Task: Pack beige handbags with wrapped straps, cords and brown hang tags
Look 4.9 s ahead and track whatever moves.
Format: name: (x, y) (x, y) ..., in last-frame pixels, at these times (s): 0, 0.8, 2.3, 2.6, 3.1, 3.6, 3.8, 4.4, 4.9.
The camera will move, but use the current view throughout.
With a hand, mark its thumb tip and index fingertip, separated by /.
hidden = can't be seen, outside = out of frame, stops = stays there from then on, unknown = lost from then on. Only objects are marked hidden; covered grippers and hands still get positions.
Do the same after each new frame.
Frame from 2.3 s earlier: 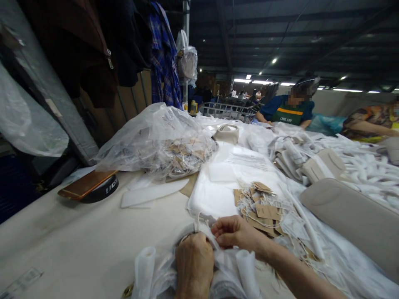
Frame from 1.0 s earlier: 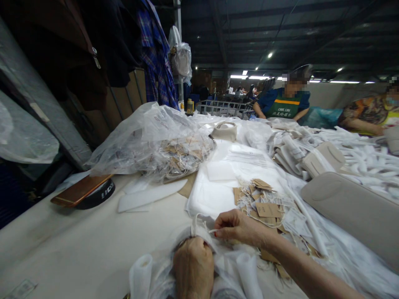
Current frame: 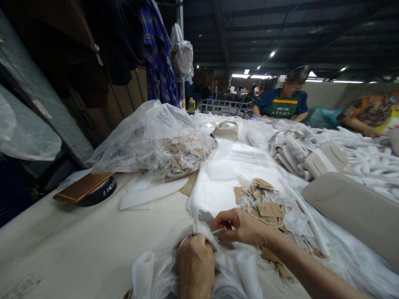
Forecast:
brown hang tag: hidden hidden (218, 248) (217, 251) (215, 228) (207, 229) (211, 221) (206, 230) (208, 234)
thin white cord: (213, 232) (203, 235) (199, 233) (198, 232) (196, 234) (190, 230) (190, 231) (197, 226) (203, 229)
left hand: (198, 241)/(207, 249) (201, 243)/(209, 253) (200, 229)/(203, 245) (199, 230)/(203, 242) (192, 227)/(197, 236) (183, 230)/(190, 225) (189, 236)/(192, 224) (198, 226)/(199, 220) (205, 229)/(205, 228)
right hand: (220, 240)/(215, 237) (229, 231)/(219, 217) (223, 261)/(212, 240) (217, 247)/(211, 247) (210, 233)/(207, 233) (206, 229)/(207, 238) (206, 220)/(215, 224) (205, 242)/(207, 240) (212, 240)/(209, 247)

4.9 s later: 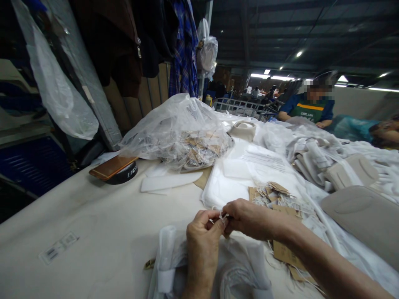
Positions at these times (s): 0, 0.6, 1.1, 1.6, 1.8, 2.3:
brown hang tag: (226, 224) (221, 217) (219, 219) (217, 220) (216, 218) (246, 234)
thin white cord: (222, 218) (216, 216) (216, 213) (230, 221) (228, 225) (238, 227)
left hand: (224, 219)/(223, 218) (220, 219)/(221, 226) (221, 221)/(223, 232) (210, 214)/(213, 226) (209, 216)/(213, 224) (243, 234)/(243, 246)
right hand: (230, 230)/(227, 236) (222, 225)/(214, 227) (230, 222)/(220, 224) (235, 222)/(234, 230) (237, 229)/(238, 234) (235, 247)/(234, 240)

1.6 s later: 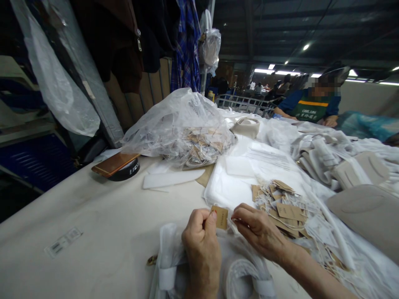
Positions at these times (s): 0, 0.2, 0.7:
brown hang tag: (219, 218) (218, 216) (249, 233)
thin white cord: (232, 219) (230, 223) (240, 225)
left hand: (212, 212)/(215, 224) (210, 214)/(215, 222) (246, 233)/(246, 245)
right hand: (238, 220)/(236, 228) (239, 227)/(241, 232) (238, 245)/(236, 239)

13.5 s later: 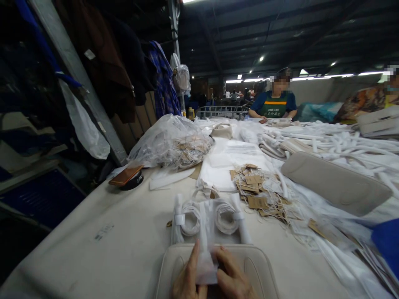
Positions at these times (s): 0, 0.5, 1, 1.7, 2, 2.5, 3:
white tissue paper strip: (206, 249) (211, 241) (212, 256) (213, 277) (214, 289) (219, 291) outside
left hand: (195, 266)/(194, 242) (201, 242)/(204, 218) (204, 202)/(212, 206) (202, 261)/(219, 253) (206, 289)/(226, 264) (212, 280)/(221, 270) (217, 296)/(225, 281)

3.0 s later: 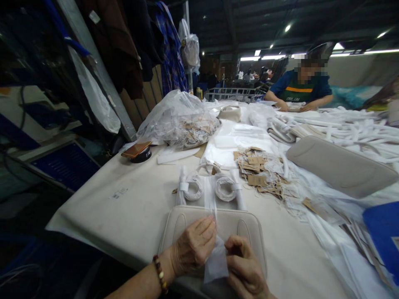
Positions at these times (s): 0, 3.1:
white tissue paper strip: (216, 249) (206, 266)
left hand: (211, 241)/(220, 234) (204, 268)/(216, 249)
right hand: (229, 270)/(225, 274) (207, 298)/outside

